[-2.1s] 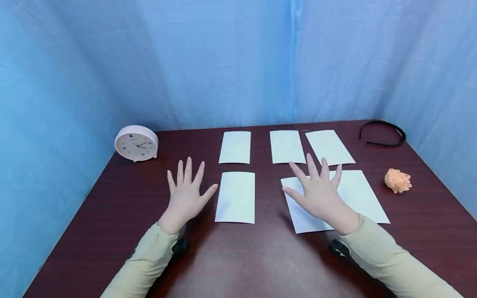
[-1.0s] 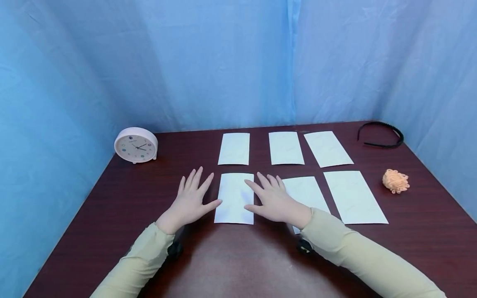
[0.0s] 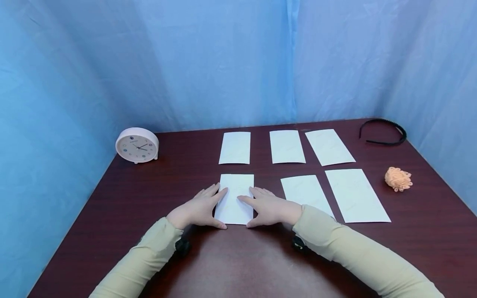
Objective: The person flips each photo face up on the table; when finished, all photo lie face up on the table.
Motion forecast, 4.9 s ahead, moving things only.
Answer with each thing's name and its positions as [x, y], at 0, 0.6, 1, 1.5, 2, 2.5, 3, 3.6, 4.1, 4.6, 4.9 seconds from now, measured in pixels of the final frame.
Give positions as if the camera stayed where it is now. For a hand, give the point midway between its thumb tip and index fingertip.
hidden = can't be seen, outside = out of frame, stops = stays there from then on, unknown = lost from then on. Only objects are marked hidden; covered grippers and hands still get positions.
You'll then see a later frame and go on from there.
steak dish photo: [235, 199] [234, 198] [236, 196] [233, 192] [232, 181] [234, 175] [243, 153] [248, 142] [246, 146] [248, 163] [247, 174]
left hand: [231, 206] [231, 207] [230, 205] [229, 203] [219, 179] [222, 167] [219, 164] [230, 163] [231, 166] [227, 172] [224, 171]
right hand: [246, 209] [250, 211] [249, 211] [249, 194] [255, 174] [257, 172] [264, 160] [267, 157] [270, 156] [286, 145] [275, 150]

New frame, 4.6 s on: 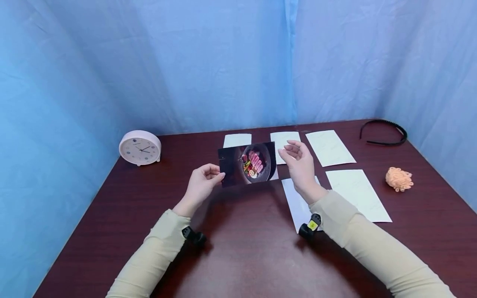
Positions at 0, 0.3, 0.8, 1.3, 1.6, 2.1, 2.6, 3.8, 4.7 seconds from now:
steak dish photo: [248, 164] [248, 175] [246, 182] [244, 184] [244, 181] [244, 173] [241, 174] [239, 195] [237, 197]
left hand: [228, 173] [226, 172] [227, 166] [219, 154] [215, 155] [227, 165] [227, 167] [229, 189] [226, 191]
right hand: [286, 146] [275, 151] [264, 173] [263, 179] [263, 176] [264, 171] [264, 171] [258, 188] [257, 192]

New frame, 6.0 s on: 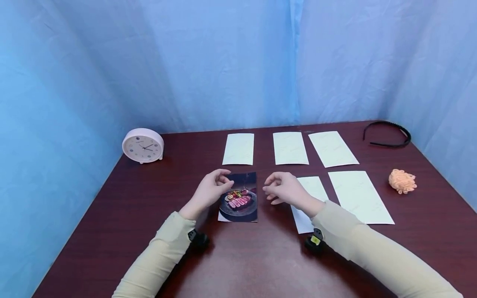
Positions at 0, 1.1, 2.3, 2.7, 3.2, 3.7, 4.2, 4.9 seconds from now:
sunset road photo: [314, 193] [314, 193] [310, 205] [305, 205] [301, 205] [301, 205] [301, 202] [304, 188]
left hand: [236, 177] [288, 194] [296, 211] [294, 212] [296, 215] [296, 215] [298, 217] [280, 195]
right hand: [268, 187] [312, 202] [310, 215] [307, 216] [305, 217] [304, 217] [308, 218] [311, 184]

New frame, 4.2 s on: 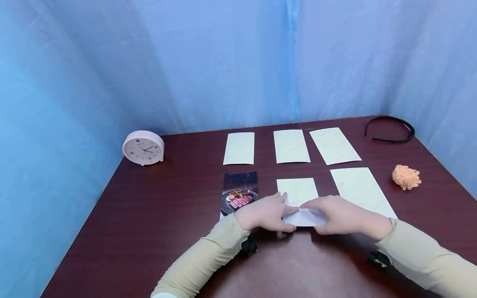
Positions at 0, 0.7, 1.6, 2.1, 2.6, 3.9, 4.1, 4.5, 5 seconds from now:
sunset road photo: [300, 203] [302, 189] [297, 162] [290, 148] [289, 152] [280, 193] [278, 194] [273, 193] [274, 175]
left hand: [300, 216] [281, 194] [276, 167] [271, 169] [270, 171] [255, 185] [254, 184] [252, 178] [243, 162]
right hand: [310, 217] [313, 183] [316, 165] [306, 162] [307, 165] [310, 176] [308, 182] [305, 188] [306, 179]

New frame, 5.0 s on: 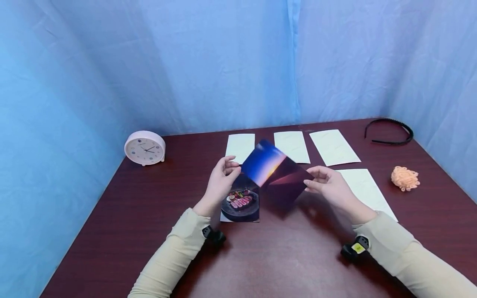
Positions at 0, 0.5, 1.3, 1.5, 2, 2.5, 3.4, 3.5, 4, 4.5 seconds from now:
sunset road photo: [274, 175] [277, 154] [275, 159] [278, 163] [287, 175] [292, 183] [294, 195] [294, 195] [292, 194] [290, 193]
left hand: [243, 162] [256, 160] [261, 162] [263, 163] [272, 173] [277, 179] [282, 198] [282, 199] [279, 199] [278, 198]
right hand: [306, 179] [303, 171] [294, 177] [298, 174] [306, 174] [311, 183] [313, 196] [313, 196] [309, 194] [307, 192]

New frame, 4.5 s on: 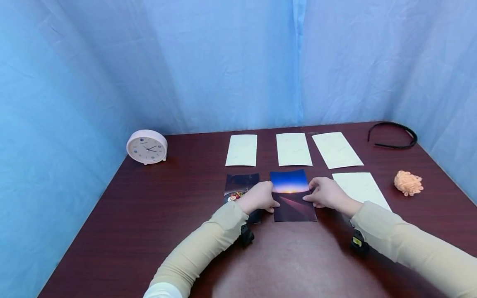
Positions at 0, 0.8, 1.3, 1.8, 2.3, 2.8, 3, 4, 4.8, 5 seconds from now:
pink sky silhouettes photo: [364, 195] [364, 195] [364, 195] [364, 195] [364, 195] [362, 201] [360, 200] [352, 204] [351, 193] [356, 190]
left hand: [279, 199] [278, 188] [281, 181] [302, 184] [328, 190] [349, 200] [349, 204] [345, 219] [343, 198] [342, 190]
right hand: [309, 194] [310, 195] [329, 192] [371, 192] [375, 200] [371, 202] [371, 202] [368, 206] [372, 202] [377, 196]

